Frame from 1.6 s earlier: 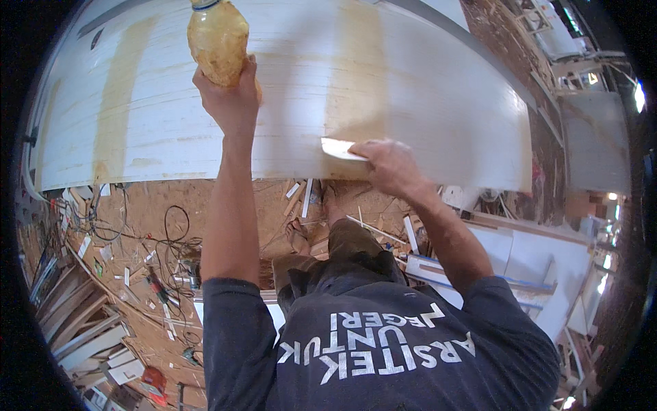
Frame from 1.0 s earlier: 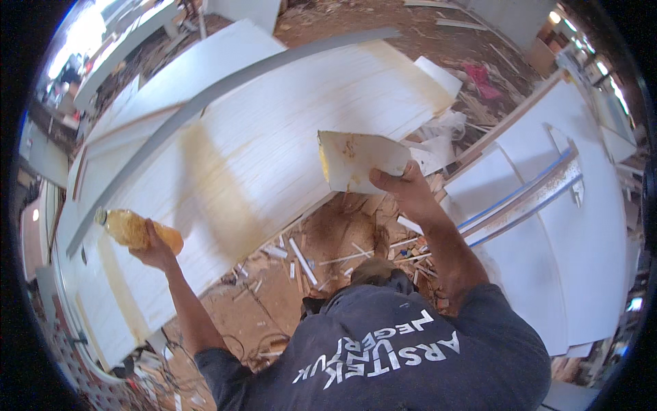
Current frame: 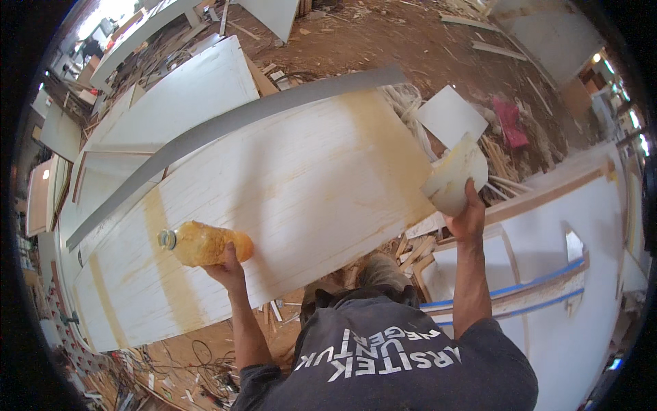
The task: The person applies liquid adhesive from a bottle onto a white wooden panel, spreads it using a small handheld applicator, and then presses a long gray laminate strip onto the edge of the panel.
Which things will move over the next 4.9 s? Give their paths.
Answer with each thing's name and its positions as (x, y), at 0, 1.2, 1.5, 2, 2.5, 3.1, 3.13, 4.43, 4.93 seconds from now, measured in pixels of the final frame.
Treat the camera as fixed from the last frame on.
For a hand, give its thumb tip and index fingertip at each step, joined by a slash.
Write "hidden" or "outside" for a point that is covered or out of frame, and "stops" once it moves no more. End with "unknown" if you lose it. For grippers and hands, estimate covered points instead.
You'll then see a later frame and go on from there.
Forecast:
plastic bottle of yellow adhesive: (208, 245) (203, 255) (201, 267) (209, 246) stops
flat white glue spreader: (456, 177) (355, 76) (370, 82) (401, 89) (347, 103) (370, 139) (374, 144) (432, 250) (489, 229)
narrow long gray laminate strip: hidden (237, 109) (237, 109) (242, 118) (212, 128) stops
left hand: (227, 243)/(202, 240) (216, 265)/(207, 267) (223, 274)/(208, 284) (268, 89)/(283, 106) (325, 204)/(300, 201) (340, 232)/(309, 227) (340, 232)/(309, 226) (343, 266)/(318, 243) (208, 239)/(172, 264)
right hand: (472, 180)/(458, 166) (366, 75)/(364, 72) (380, 78)/(377, 79) (408, 88)/(401, 88) (363, 95)/(355, 96) (388, 139)/(376, 139) (393, 146)/(380, 145) (451, 244)/(440, 241) (493, 232)/(492, 229)

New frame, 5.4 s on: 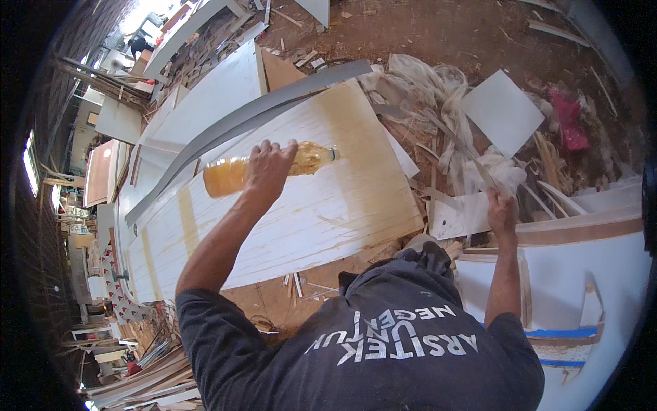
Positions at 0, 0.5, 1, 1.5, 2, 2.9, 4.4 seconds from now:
plastic bottle of yellow adhesive: (269, 167) (279, 136) (275, 142) (300, 145) (232, 227) (232, 239) (231, 241)
flat white glue spreader: (483, 173) (444, 139) (398, 116) (364, 123) (353, 138) (386, 246) (393, 241)
left hand: (278, 165)/(288, 142) (288, 139)/(300, 121) (273, 145)/(282, 124) (296, 167)/(291, 137) (253, 224)/(224, 226) (254, 225)/(227, 238) (254, 227)/(225, 238)
right hand: (491, 189)/(491, 181) (452, 144)/(448, 135) (415, 126)/(409, 117) (388, 130)/(378, 123) (373, 131)/(368, 132) (407, 244)/(396, 238) (412, 246)/(398, 240)

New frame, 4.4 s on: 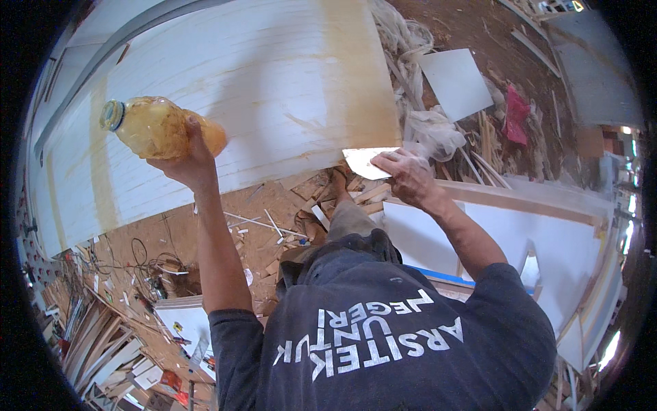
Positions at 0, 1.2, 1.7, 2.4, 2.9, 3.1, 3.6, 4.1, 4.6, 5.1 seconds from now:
plastic bottle of yellow adhesive: (164, 129) (170, 162) (167, 155) (168, 119) (172, 131) (166, 144) (164, 129) (167, 134) (171, 170) (171, 131)
flat white glue spreader: (369, 161) outside (342, 10) (370, 169) (357, 82) (340, 34) (361, 145) (360, 8) outside (363, 107)
left hand: (195, 117)/(147, 134) (195, 148)/(165, 154) (194, 135)/(165, 144) (199, 112)/(159, 134) (198, 120)/(154, 138) (193, 127)/(152, 142) (196, 119)/(154, 139) (193, 122)/(151, 140) (197, 151)/(172, 155) (200, 120)/(166, 134)
right hand: (390, 171)/(375, 161) outside (362, 15)/(350, 13) (397, 180)/(383, 174) (375, 83)/(365, 77) (371, 44)/(360, 40) (384, 155)/(367, 145) (383, 20)/(371, 10) outside (390, 117)/(371, 106)

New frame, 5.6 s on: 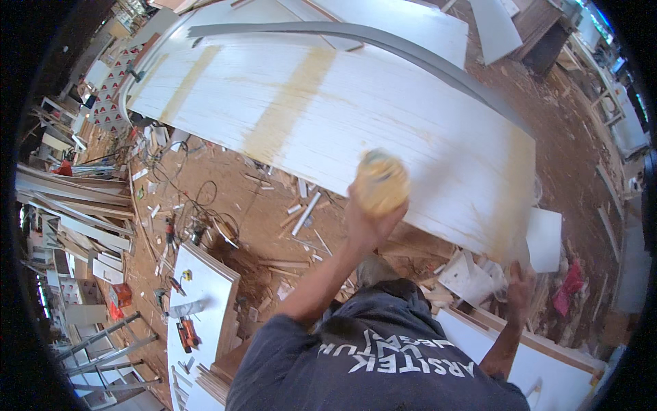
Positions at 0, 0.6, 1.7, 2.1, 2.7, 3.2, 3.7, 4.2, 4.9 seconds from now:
plastic bottle of yellow adhesive: (381, 183) (187, 235) (139, 97) (151, 74) (168, 40) (216, 31) (200, 30) stops
flat white glue spreader: (519, 252) (312, 47) (154, 70) (163, 48) (167, 13) hidden hidden hidden hidden
large white wooden panel with glue stripes: (318, 113) (318, 113) (318, 113) (318, 113) (318, 113) (185, 82) (175, 81) (177, 94) (314, 120)
left hand: (402, 200)/(374, 171) (203, 232)/(177, 234) (134, 110)/(132, 101) (85, 106)/(90, 100) (118, 106)/(124, 105) (139, 123)/(143, 123) (136, 117)/(139, 116) (135, 123)/(140, 123) (162, 148)/(166, 152)
right hand: (510, 262)/(514, 254) (324, 53)/(320, 48) (142, 104)/(146, 90) (153, 81)/(161, 69) (167, 38)/(173, 29) (213, 29)/(227, 19) (183, 103)/(190, 117) (167, 132)/(181, 139) (181, 215)/(185, 220)

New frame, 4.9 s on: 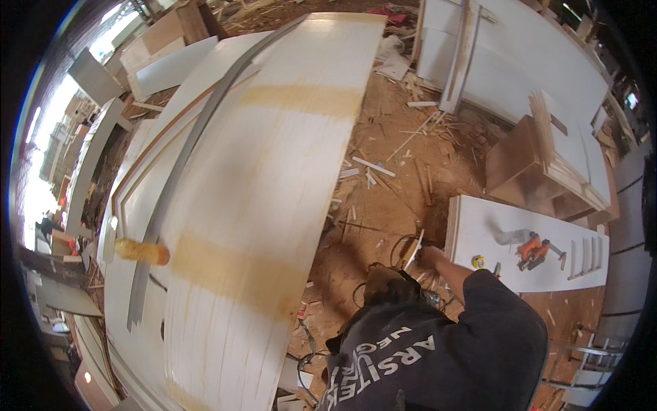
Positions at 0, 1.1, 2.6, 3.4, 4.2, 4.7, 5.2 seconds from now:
wide long gray laminate strip: (197, 128) (197, 128) (197, 128) (247, 67) (291, 14) outside outside
left hand: (322, 352)/(327, 350) (406, 115)/(401, 116) (387, 101)/(391, 115) (444, 75)/(449, 84) (310, 10)/(306, 15) outside (283, 3)/outside
right hand: (420, 265)/(423, 261) (443, 181)/(444, 177) (442, 81)/(440, 80) (305, 26)/(303, 28) outside outside outside

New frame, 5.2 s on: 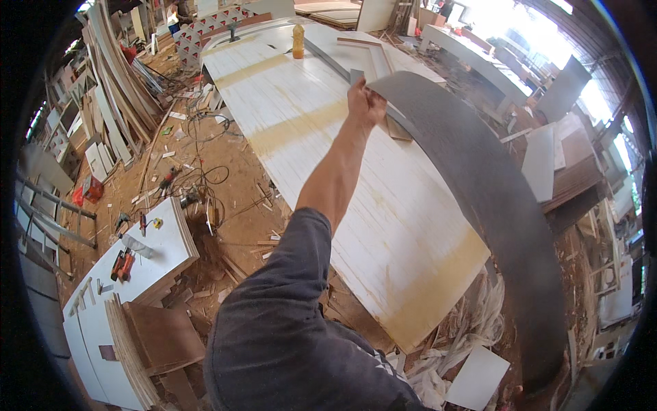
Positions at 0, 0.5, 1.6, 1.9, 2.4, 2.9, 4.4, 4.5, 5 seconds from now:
wide long gray laminate strip: (436, 113) (366, 27) (253, 76) (253, 94) (257, 114) (289, 178) (294, 186) (295, 189) (321, 228)
left hand: (368, 74)/(387, 70) outside (236, 60)/(234, 60) (239, 76)/(238, 77) (236, 83)/(234, 83) (258, 125)/(264, 122) (252, 148)/(258, 150) (256, 145)/(262, 148) (260, 131)/(261, 132)
right hand: (521, 380)/(572, 349) (514, 351)/(551, 340) (373, 229)/(396, 198) (344, 219)/(374, 209) (337, 247)/(358, 213) (305, 238)/(331, 210) (305, 234)/(331, 206) (308, 238)/(332, 209) (418, 359)/(427, 364)

